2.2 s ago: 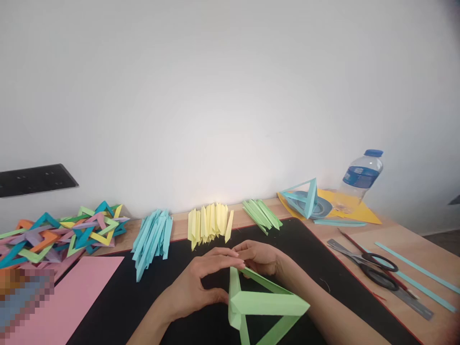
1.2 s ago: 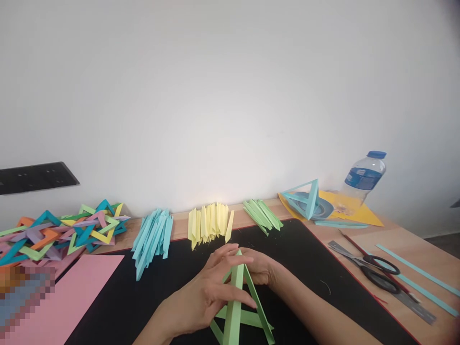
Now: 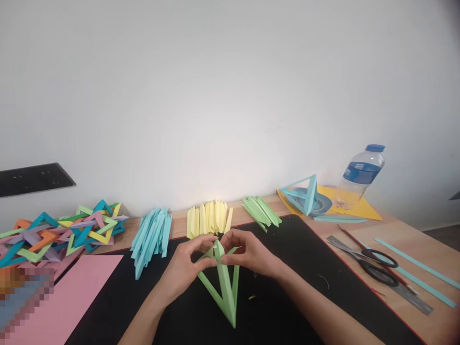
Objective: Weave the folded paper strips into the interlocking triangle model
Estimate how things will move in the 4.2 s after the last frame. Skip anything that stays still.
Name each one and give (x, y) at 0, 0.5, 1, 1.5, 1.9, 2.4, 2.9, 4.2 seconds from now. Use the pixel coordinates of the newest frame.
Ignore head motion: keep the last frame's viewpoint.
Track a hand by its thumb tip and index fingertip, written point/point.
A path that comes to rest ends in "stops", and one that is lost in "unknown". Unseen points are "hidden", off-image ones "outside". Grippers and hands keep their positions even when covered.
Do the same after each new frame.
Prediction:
green paper triangle frame: (222, 278) (228, 275) (229, 271) (229, 266) (228, 267) (227, 267) stops
left hand: (216, 259)/(219, 240) (232, 260)/(225, 240) (231, 259)/(223, 237) (232, 259)/(224, 238) (231, 257)/(224, 237) (227, 254)/(221, 248) (229, 255)/(222, 251) (226, 251)/(224, 249)
right hand: (221, 263)/(222, 248) (228, 255)/(226, 248) (229, 250)/(223, 243) (230, 250)/(223, 244) (227, 250)/(226, 249) (228, 250)/(230, 249) (229, 253)/(227, 252) (227, 254)/(230, 253)

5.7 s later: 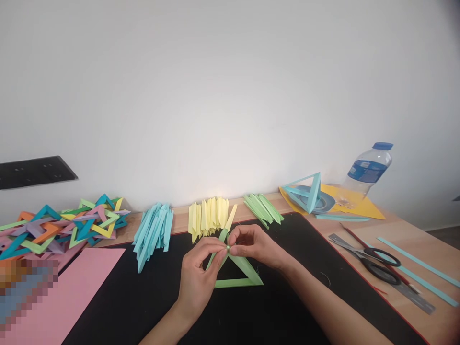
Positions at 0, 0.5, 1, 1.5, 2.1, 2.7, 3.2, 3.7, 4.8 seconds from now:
green paper triangle frame: (233, 265) (237, 280) (238, 283) (239, 283) (228, 274) (233, 280) (234, 279) (236, 280) (233, 283)
folded green paper strip: hidden (255, 208) (247, 215) (245, 230) (256, 215) (256, 228) (247, 251) (249, 252) (256, 276)
left hand: (226, 252)/(231, 257) (224, 252)/(226, 260) (242, 273)/(232, 250) (246, 269)/(233, 250) (233, 263)/(232, 249) (230, 258)/(235, 246) (229, 253)/(230, 243) (228, 254)/(229, 241) (230, 253)/(231, 245)
right hand: (230, 253)/(233, 248) (260, 217)/(258, 219) (255, 221)/(260, 230) (251, 223)/(253, 226) (251, 215)/(251, 212) (249, 217)/(242, 225) (243, 253)/(238, 245) (241, 254)/(239, 246) (237, 267)/(241, 251)

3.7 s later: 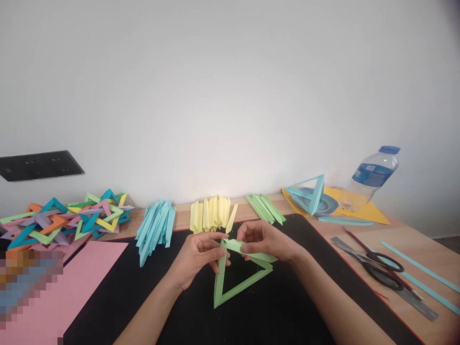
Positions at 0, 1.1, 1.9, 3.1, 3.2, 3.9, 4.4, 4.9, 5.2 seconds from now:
folded green paper strip: (250, 250) (256, 274) (258, 274) (258, 273) (258, 275) (256, 273) (264, 283) (259, 279) (259, 282)
right hand: (242, 251)/(240, 244) (238, 264)/(242, 248) (235, 257)/(223, 244) (227, 252)/(222, 247) (227, 251)/(223, 248) (226, 248)/(222, 248) (225, 252)/(221, 250) (226, 247)/(220, 247) (227, 246)/(223, 247)

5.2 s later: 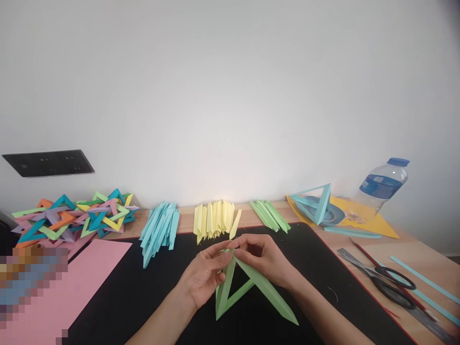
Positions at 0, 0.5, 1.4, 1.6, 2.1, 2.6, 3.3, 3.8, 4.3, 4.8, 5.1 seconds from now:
green paper triangle frame: (235, 286) (236, 286) (233, 282) (233, 282) (234, 284) (234, 284) (236, 284) (236, 280) (236, 280) (232, 270) (230, 270)
folded green paper strip: (266, 289) (261, 284) (254, 280) (253, 279) (258, 294) (264, 293) (263, 289) (255, 285) (252, 287) (252, 287) (251, 278)

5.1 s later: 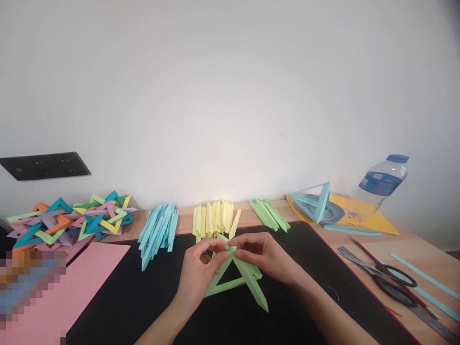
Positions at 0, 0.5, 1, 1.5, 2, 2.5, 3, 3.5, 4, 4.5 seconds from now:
green paper triangle frame: (229, 272) (231, 273) (233, 279) (232, 280) (233, 279) (236, 290) (236, 287) (237, 286) (240, 287) (240, 288)
folded green paper strip: (250, 281) (252, 284) (249, 288) (244, 286) (241, 288) (215, 298) (214, 291) (215, 290) (217, 292) (218, 293)
left hand: (233, 250)/(228, 249) (232, 251)/(230, 249) (229, 249)/(229, 255) (233, 254)/(231, 245) (235, 260)/(231, 240) (239, 271)/(235, 245) (233, 261)/(236, 245) (233, 260)/(237, 241) (234, 258)/(240, 239) (228, 251)/(237, 245)
right hand: (234, 253)/(226, 247) (233, 250)/(228, 248) (230, 257)/(232, 249) (231, 250)/(228, 244) (229, 250)/(224, 247) (228, 257)/(238, 251) (229, 262)/(237, 250) (231, 256)/(236, 246) stops

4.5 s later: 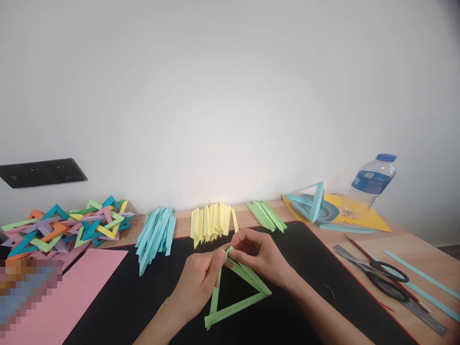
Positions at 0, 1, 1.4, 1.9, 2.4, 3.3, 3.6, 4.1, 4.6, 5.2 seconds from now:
green paper triangle frame: (236, 289) (238, 292) (237, 293) (237, 294) (237, 296) stops
left hand: (224, 253)/(234, 247) (232, 255)/(235, 245) (232, 256)/(233, 247) (233, 257)/(234, 249) (234, 259)/(235, 253) (234, 256)/(237, 254) (234, 257)/(237, 254) (234, 259)/(230, 253) (234, 257)/(229, 250) (233, 257)/(228, 262)
right hand: (228, 257)/(233, 250) (229, 262)/(233, 251) (232, 261)/(233, 252) (231, 260)/(233, 254) (233, 264)/(232, 257) (235, 261)/(234, 258) (232, 264)/(234, 262) stops

